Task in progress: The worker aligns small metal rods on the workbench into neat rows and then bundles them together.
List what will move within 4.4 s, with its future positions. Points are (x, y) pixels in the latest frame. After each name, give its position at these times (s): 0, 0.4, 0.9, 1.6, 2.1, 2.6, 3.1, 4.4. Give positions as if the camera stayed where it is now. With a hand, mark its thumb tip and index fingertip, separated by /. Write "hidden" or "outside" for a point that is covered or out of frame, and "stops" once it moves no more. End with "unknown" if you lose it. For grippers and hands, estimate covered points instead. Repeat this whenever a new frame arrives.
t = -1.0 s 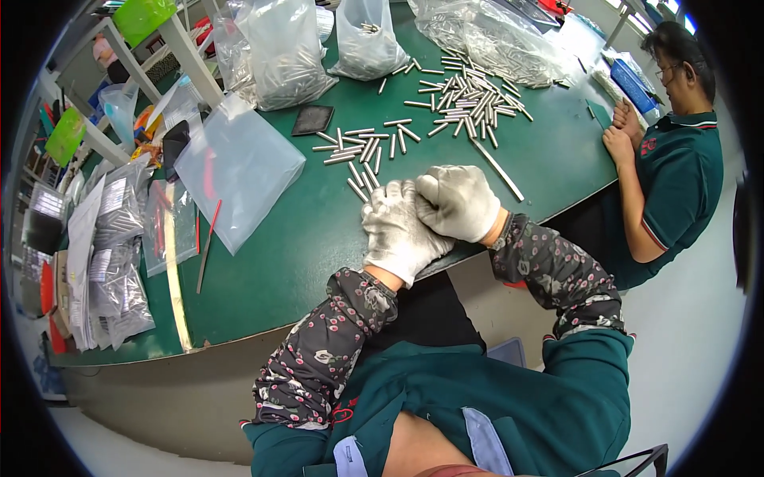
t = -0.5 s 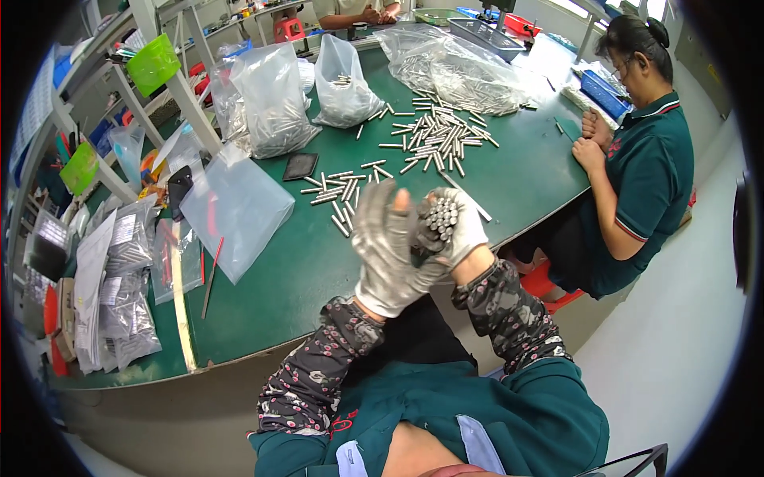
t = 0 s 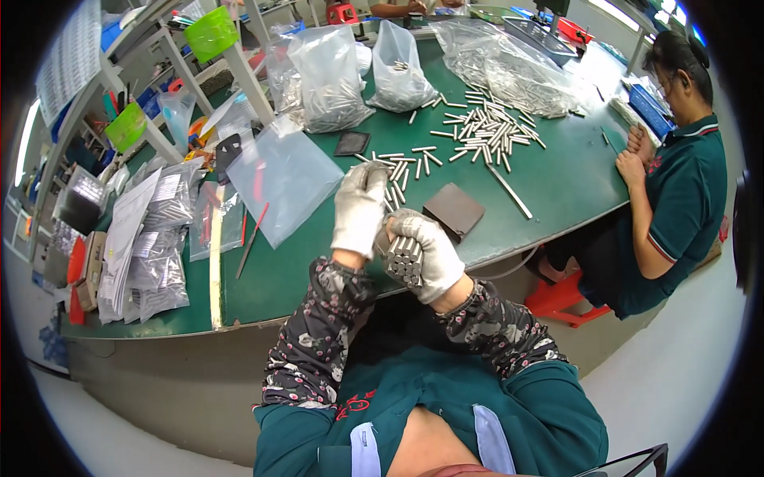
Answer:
bundle of small metal rods: (405, 259) (386, 218) (386, 221) stops
left hand: (386, 174)/(391, 177) (408, 248)/(374, 183) (406, 241)/(381, 201) (405, 247)/(379, 203) (404, 243)/(381, 202) (404, 246)/(384, 205) (387, 238)/(374, 208) (361, 224)/(369, 211)
right hand: (401, 215)/(397, 226) (380, 196)/(369, 198) (383, 202)/(375, 204) stops

